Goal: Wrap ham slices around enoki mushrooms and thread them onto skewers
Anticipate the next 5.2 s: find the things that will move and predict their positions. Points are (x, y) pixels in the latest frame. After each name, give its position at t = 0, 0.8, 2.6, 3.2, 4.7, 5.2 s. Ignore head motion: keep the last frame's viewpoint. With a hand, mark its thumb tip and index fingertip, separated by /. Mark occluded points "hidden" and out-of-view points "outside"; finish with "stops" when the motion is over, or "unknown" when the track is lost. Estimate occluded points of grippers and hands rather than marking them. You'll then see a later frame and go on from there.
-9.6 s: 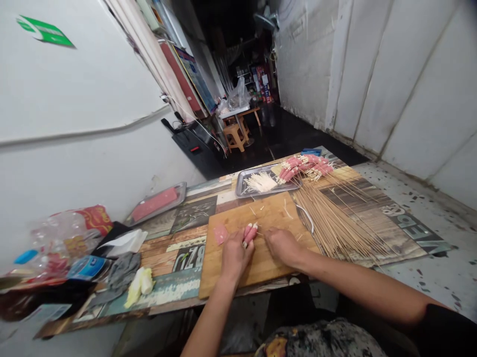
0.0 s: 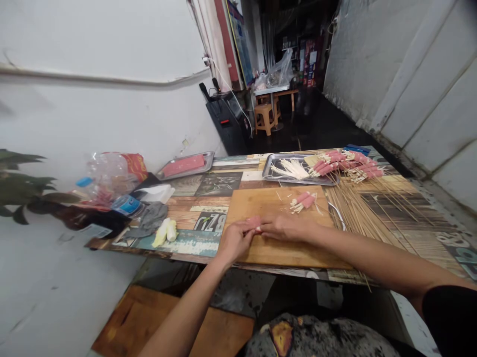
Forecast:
left hand: (255, 230)/(262, 229) (259, 231)/(265, 227) (255, 226)/(258, 227) (256, 228)/(257, 226) (254, 223)/(256, 223) (253, 222)/(254, 218)

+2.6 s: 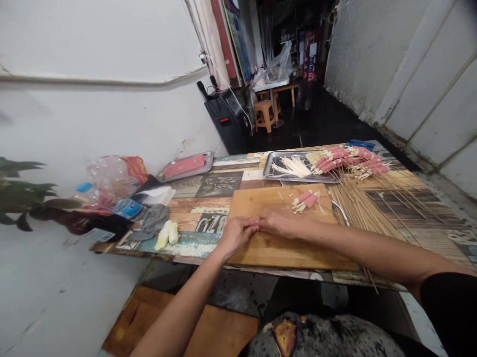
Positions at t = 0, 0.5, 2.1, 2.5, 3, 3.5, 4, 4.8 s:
pink ham slice: (253, 225) (258, 225) hidden (255, 218) (259, 216) (282, 203) (283, 199) (283, 198)
small bunch of enoki mushrooms: hidden hidden hidden hidden (263, 211) (285, 198) (287, 194) (287, 193)
left hand: (257, 227)/(260, 228) (258, 229)/(259, 227) (255, 224)/(258, 223) (255, 223)/(256, 219) (257, 220)/(260, 216) (286, 202)/(283, 210) (289, 198)/(282, 208) (287, 197)/(281, 207)
right hand: (258, 229)/(260, 231) (257, 228)/(258, 228) (257, 222)/(262, 224) (258, 217)/(261, 222) (298, 205)/(294, 205) (329, 211)/(325, 216) (324, 218)/(323, 225) (319, 217)/(315, 221)

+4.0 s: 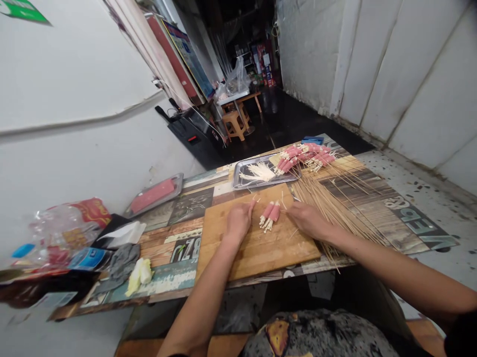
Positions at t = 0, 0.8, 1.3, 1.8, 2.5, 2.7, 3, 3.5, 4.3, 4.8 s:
ham and enoki roll: (268, 211) (268, 211) (255, 207) (258, 205) (255, 206) stops
ham and enoki roll: (274, 214) (274, 214) (259, 209) (263, 207) (260, 208) stops
pair of bamboo skewers: hidden hidden hidden hidden (370, 235) (367, 225) (370, 216) (291, 213) (287, 219) (286, 217)
left hand: (255, 204)/(253, 214) (254, 203)/(253, 213) (251, 205)/(252, 215) (259, 212)/(255, 205) stops
right hand: (290, 214)/(291, 221) (285, 215)/(283, 219) (276, 210)/(276, 216) (319, 195)/(328, 200) (365, 215)/(374, 229) (367, 217)/(372, 226) (367, 214)/(369, 222) (304, 227)/(288, 220) (294, 227)/(289, 230) (295, 225)/(293, 230)

